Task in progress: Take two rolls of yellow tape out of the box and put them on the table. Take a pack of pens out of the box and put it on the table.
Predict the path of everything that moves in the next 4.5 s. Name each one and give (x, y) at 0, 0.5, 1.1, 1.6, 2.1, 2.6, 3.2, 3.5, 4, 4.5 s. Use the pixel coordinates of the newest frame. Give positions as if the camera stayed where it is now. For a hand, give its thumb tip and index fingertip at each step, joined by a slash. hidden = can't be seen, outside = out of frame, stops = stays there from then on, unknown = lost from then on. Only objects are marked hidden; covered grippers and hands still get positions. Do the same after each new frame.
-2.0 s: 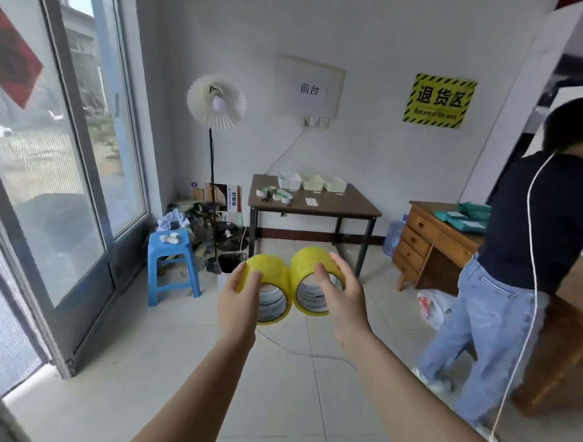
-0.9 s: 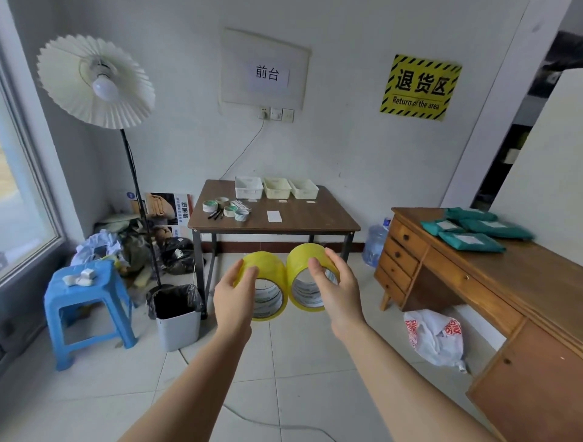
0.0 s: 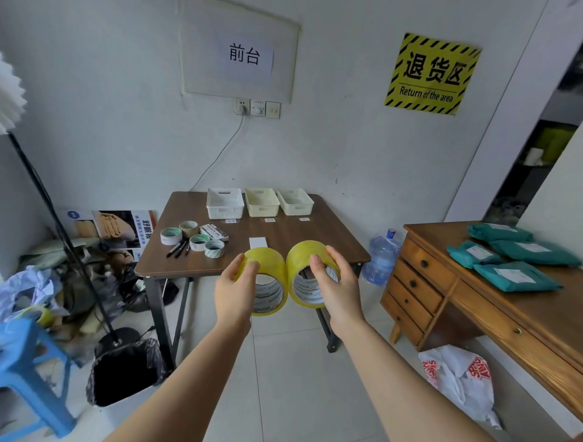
yellow tape roll: (262, 282) (295, 230) (297, 213) (290, 217) (292, 227) (291, 237) stops
yellow tape roll: (312, 274) (326, 225) (317, 207) (303, 210) (294, 222) (287, 232) (283, 238) stops
left hand: (255, 262)/(244, 251) (289, 216)/(278, 212) (289, 203)/(282, 204) (281, 210)/(282, 213) (281, 222)/(283, 227) (278, 230)/(279, 244) (275, 232)/(276, 247) (277, 233)/(276, 245) (269, 218)/(265, 226) (250, 197)/(251, 199)
right hand: (313, 254)/(325, 241) (326, 208)/(332, 202) (315, 191)/(319, 189) (298, 195)/(300, 194) (288, 208)/(286, 210) (280, 219)/(277, 222) (274, 223)/(276, 226) (274, 223)/(275, 226) (268, 207)/(267, 211) (255, 188)/(254, 191)

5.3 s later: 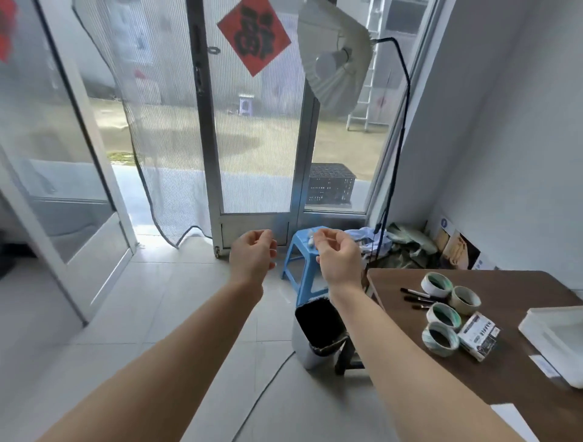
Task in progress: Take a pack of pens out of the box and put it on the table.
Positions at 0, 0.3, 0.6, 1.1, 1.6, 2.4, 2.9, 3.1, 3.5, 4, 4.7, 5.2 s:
left hand: (268, 231)/(274, 236) (182, 221)/(190, 224) (112, 210)/(122, 212) (11, 204)/(26, 203) outside outside outside outside outside outside outside outside
right hand: (318, 230)/(315, 233) (230, 207)/(228, 210) (160, 192)/(158, 194) (74, 178)/(75, 181) outside outside outside outside outside outside outside outside

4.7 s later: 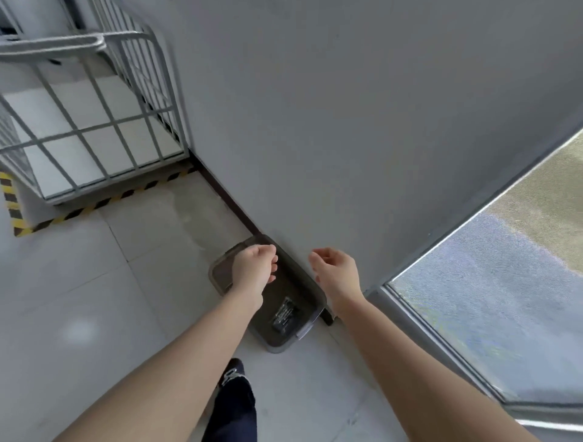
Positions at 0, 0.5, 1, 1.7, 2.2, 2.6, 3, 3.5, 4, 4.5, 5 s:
clear pack of black pens: (285, 314) (285, 314) (285, 314) (285, 314) (285, 311) (279, 295) (279, 270) (297, 242) (346, 237) (404, 291) outside
left hand: (270, 248)/(276, 251) (267, 229)/(271, 229) (274, 262)/(277, 262) (280, 301)/(282, 302) (280, 312)/(282, 311) (267, 299)/(272, 292) (267, 275)/(273, 267) (283, 242)/(289, 233) (332, 224)/(341, 221) (383, 272)/(396, 266) (521, 439)/outside
right hand: (312, 252)/(310, 253) (299, 232)/(297, 236) (296, 266)/(294, 267) (290, 310)/(289, 312) (288, 315)/(286, 314) (285, 300)/(288, 295) (286, 277)/(288, 271) (306, 250)/(308, 245) (353, 248)/(359, 246) (408, 308)/(417, 308) outside

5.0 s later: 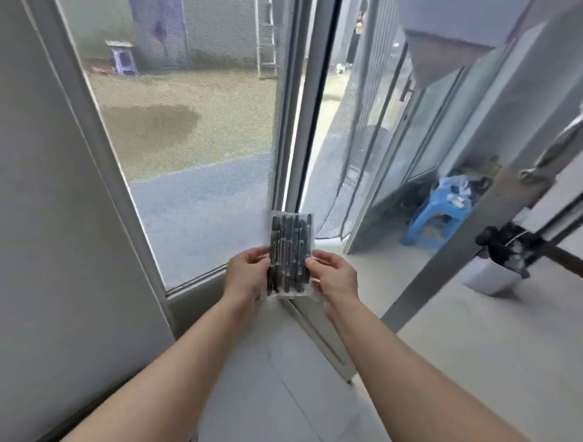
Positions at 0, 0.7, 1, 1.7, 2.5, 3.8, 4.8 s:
clear pack of black pens: (291, 254) (437, 287) (549, 342) outside outside outside outside
left hand: (267, 261)/(274, 248) (405, 282)/(415, 270) (504, 324)/(505, 311) outside outside outside outside
right hand: (305, 262)/(309, 256) (453, 303)/(461, 298) (568, 362)/(578, 356) outside outside outside outside

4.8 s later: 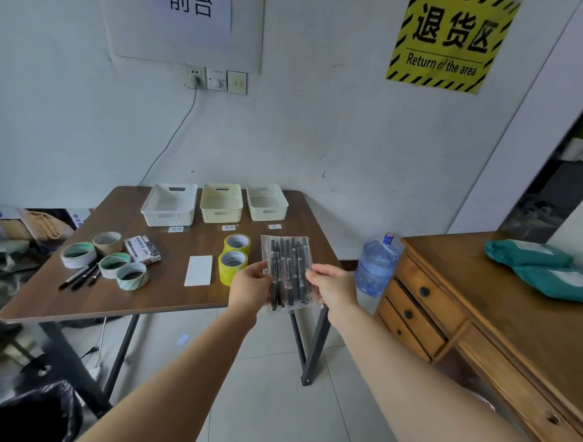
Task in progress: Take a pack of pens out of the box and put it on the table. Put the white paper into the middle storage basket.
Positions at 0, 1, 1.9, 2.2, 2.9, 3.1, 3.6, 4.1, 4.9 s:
clear pack of black pens: (288, 272) (278, 240) (277, 265) (277, 257) (271, 257) stops
left hand: (267, 277)/(270, 261) (267, 241)/(268, 237) (265, 269)/(269, 268) (269, 252)/(271, 250) (207, 212)/(212, 209) (191, 223)/(197, 220) (187, 259)/(189, 257) (183, 272)/(191, 272) (180, 270)/(187, 269)
right hand: (306, 273)/(309, 265) (290, 242)/(291, 239) (288, 268)/(289, 267) (284, 251)/(285, 252) (232, 210)/(229, 210) (214, 213)/(211, 213) (201, 246)/(200, 251) (205, 265)/(204, 272) (206, 267)/(205, 268)

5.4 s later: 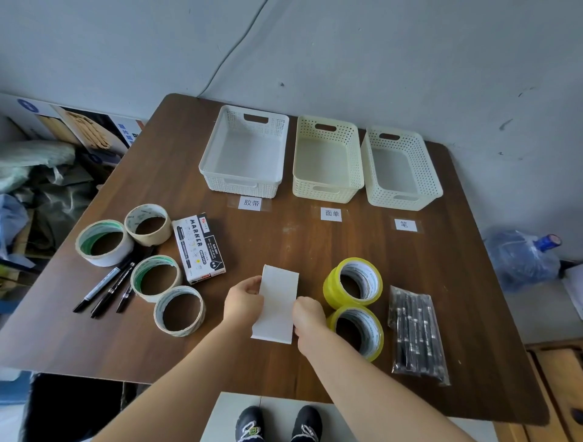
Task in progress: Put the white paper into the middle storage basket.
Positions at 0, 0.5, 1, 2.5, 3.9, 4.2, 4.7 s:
white paper: (276, 304) (285, 247) (315, 198) (324, 171) (327, 178) stops
left hand: (258, 297)/(264, 279) (261, 240)/(264, 225) (291, 197)/(292, 181) (312, 170)/(314, 176) (318, 151)/(317, 143) (332, 136)/(332, 132) (356, 141)/(358, 139)
right hand: (297, 305)/(291, 305) (304, 256)/(302, 243) (337, 202)/(336, 191) (341, 177)/(328, 178) (349, 165)/(340, 164) (360, 142)/(351, 150) (396, 144)/(386, 150)

